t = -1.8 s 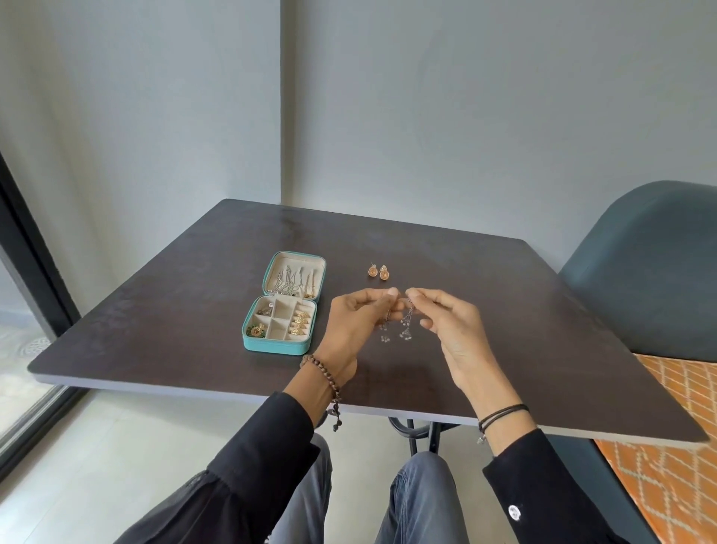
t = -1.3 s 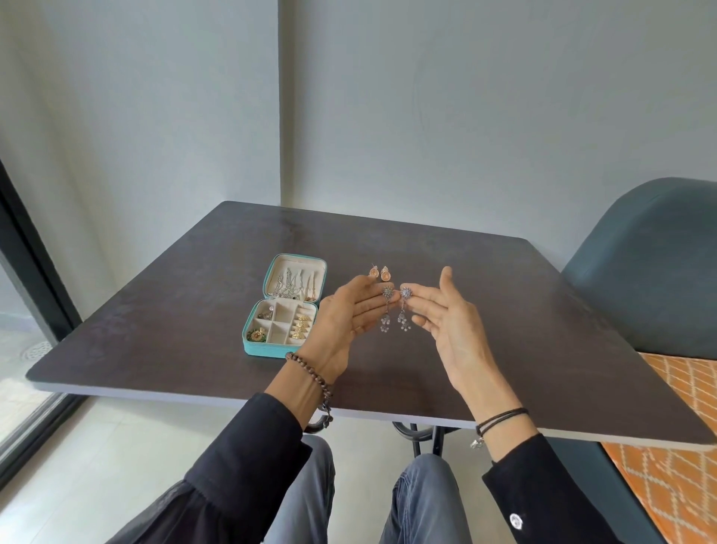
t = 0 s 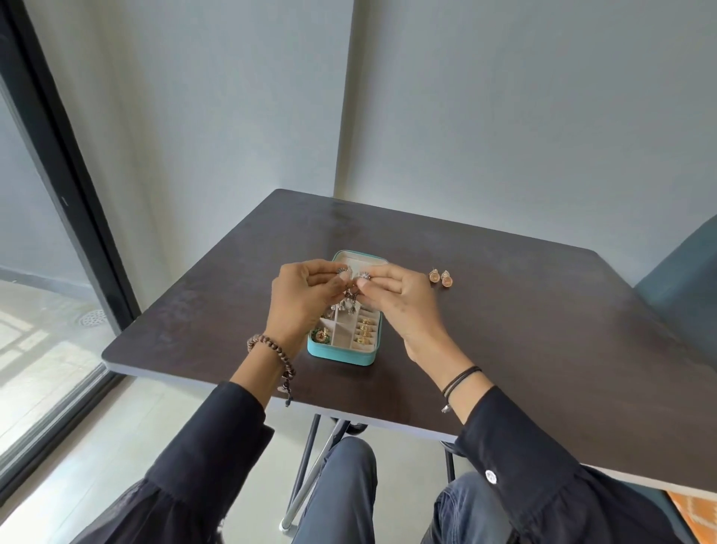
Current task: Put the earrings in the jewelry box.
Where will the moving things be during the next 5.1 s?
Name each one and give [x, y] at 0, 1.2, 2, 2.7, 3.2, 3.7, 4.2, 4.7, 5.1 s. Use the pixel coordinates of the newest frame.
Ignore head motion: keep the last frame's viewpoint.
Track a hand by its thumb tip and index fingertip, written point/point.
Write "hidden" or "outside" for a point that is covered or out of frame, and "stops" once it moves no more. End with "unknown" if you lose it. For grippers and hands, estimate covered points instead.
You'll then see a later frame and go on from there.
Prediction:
silver dangling earring: [342, 298] [348, 316] hidden hidden hidden hidden hidden hidden hidden
silver dangling earring: [355, 295] [353, 317] hidden hidden hidden hidden hidden hidden hidden
peach teardrop earring: [435, 276] [435, 276] [435, 276] [436, 273] [436, 273] [437, 274] [453, 284] [483, 317] [473, 317]
peach teardrop earring: [447, 279] [447, 279] [447, 279] hidden hidden [464, 271] [480, 297] [495, 321] [492, 323]
left hand: [349, 276]/[346, 272] [350, 292]/[353, 288] [448, 294]/[437, 286] [442, 266]/[428, 261] [438, 272]/[435, 266] [434, 273]/[433, 262] [446, 288]/[453, 282] [490, 300]/[491, 300] [457, 285]/[481, 297]
right hand: [360, 284]/[362, 275] [381, 297]/[375, 293] [464, 295]/[463, 292] [450, 267]/[451, 274] [440, 262]/[437, 266] [468, 266]/[466, 264] [488, 294]/[483, 289] [498, 305]/[493, 301] [542, 290]/[498, 307]

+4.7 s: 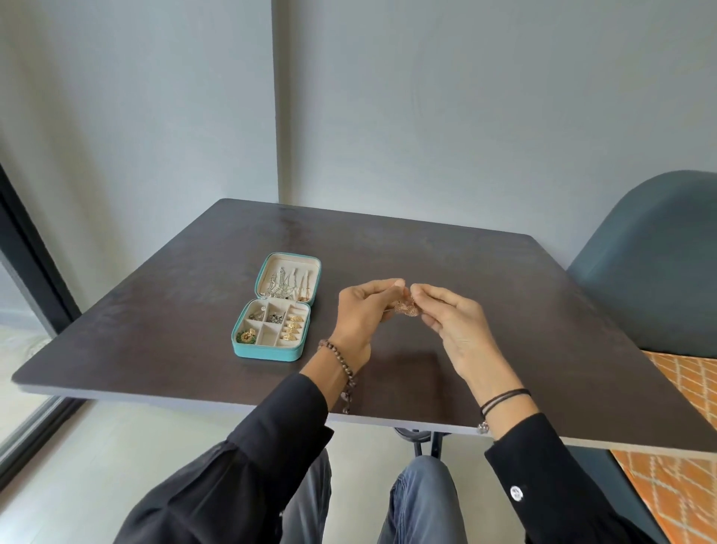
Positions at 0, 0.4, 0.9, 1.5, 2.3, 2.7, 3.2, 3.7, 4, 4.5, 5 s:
teal jewelry box: [277, 313] [277, 313] [277, 313] [277, 313] [277, 313] [277, 313] [277, 313] [277, 313] [277, 313] [296, 313] [387, 320]
peach teardrop earring: [400, 304] [388, 304] [338, 295] [227, 297] [260, 326] [275, 333] [272, 334] [268, 333] hidden hidden hidden
peach teardrop earring: [411, 306] [404, 308] [357, 300] [273, 324] [286, 330] [284, 330] [278, 335] [270, 335] hidden hidden hidden
left hand: [403, 287]/[406, 287] [370, 276]/[395, 285] [342, 295]/[340, 285] [233, 295]/[229, 280] [259, 312]/[258, 298] [276, 322]/[275, 310] [260, 322]/[275, 311] [245, 318]/[263, 311] [267, 322]/[248, 302] [308, 363]/[283, 309] [407, 371]/[378, 319]
right hand: [412, 292]/[411, 289] [445, 273]/[410, 293] [354, 305]/[357, 290] [272, 324]/[275, 310] [297, 327]/[285, 318] [293, 322]/[287, 316] [285, 336]/[273, 330] [296, 329]/[287, 328] [310, 325]/[307, 314] [322, 316]/[324, 310] [414, 324]/[414, 317]

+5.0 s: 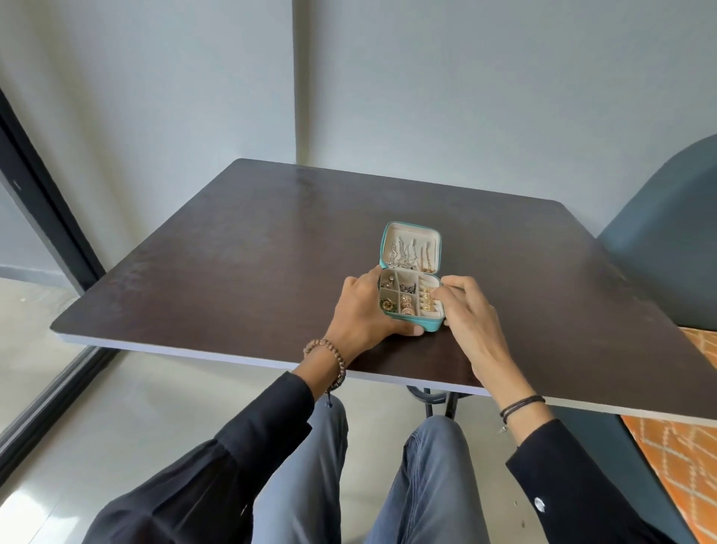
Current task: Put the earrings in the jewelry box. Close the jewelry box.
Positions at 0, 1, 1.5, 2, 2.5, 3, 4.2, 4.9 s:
teal jewelry box: [410, 283] [422, 294] [416, 299] [416, 300] [417, 299] [415, 302] [425, 298] [426, 299]
left hand: [430, 333]/[400, 282] [413, 325]/[374, 256] [410, 324]/[370, 255] [409, 323]/[366, 253] [410, 327]/[369, 253] [411, 326]/[354, 252] [418, 321]/[404, 267] [416, 321]/[402, 271]
right hand: [438, 288]/[438, 280] [442, 278]/[452, 262] [379, 265]/[404, 273] [385, 269]/[394, 267] [377, 267]/[386, 260] [377, 269]/[371, 271] [447, 317]/[465, 327] [436, 327]/[449, 319]

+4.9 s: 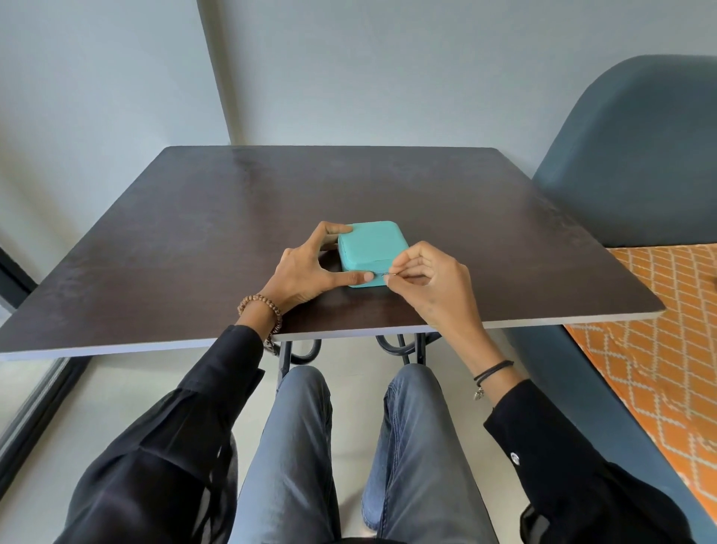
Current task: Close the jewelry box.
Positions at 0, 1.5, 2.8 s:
teal jewelry box: [373, 252] [374, 252] [257, 164]
left hand: [369, 275]/[350, 232] [366, 273]/[348, 232] [250, 182]/[240, 172]
right hand: [388, 277]/[399, 268] [395, 224]/[401, 214] [281, 156]/[275, 166]

